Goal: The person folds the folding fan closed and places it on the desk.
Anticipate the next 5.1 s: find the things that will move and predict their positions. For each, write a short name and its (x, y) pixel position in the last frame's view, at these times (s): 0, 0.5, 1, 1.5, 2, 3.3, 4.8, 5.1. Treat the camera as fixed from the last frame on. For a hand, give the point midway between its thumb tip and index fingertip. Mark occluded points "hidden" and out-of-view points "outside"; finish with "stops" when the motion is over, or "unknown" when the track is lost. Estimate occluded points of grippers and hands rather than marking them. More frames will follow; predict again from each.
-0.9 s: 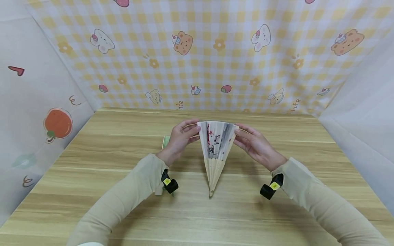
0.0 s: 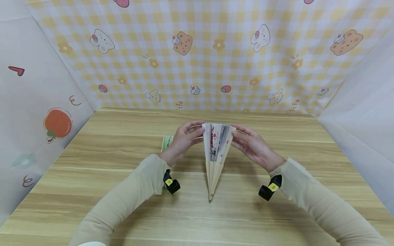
white floral folding fan: (216, 156) (215, 157) (214, 158) (214, 158) (213, 159) (213, 161) (213, 164) (214, 164)
left hand: (201, 126) (203, 127) (204, 127) (204, 127) (204, 127) (207, 128) (213, 131) (214, 131)
right hand: (231, 129) (230, 130) (227, 130) (225, 130) (224, 130) (223, 130) stops

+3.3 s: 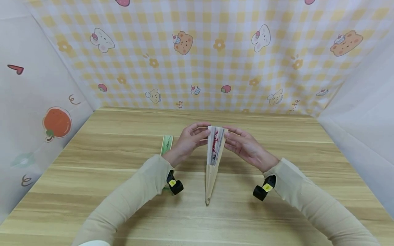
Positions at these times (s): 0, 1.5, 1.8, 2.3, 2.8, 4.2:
white floral folding fan: (213, 161) (213, 164) (214, 164) (219, 164) (221, 161) (221, 161)
left hand: (208, 128) (213, 131) (214, 131) (217, 128) (218, 126) (214, 135)

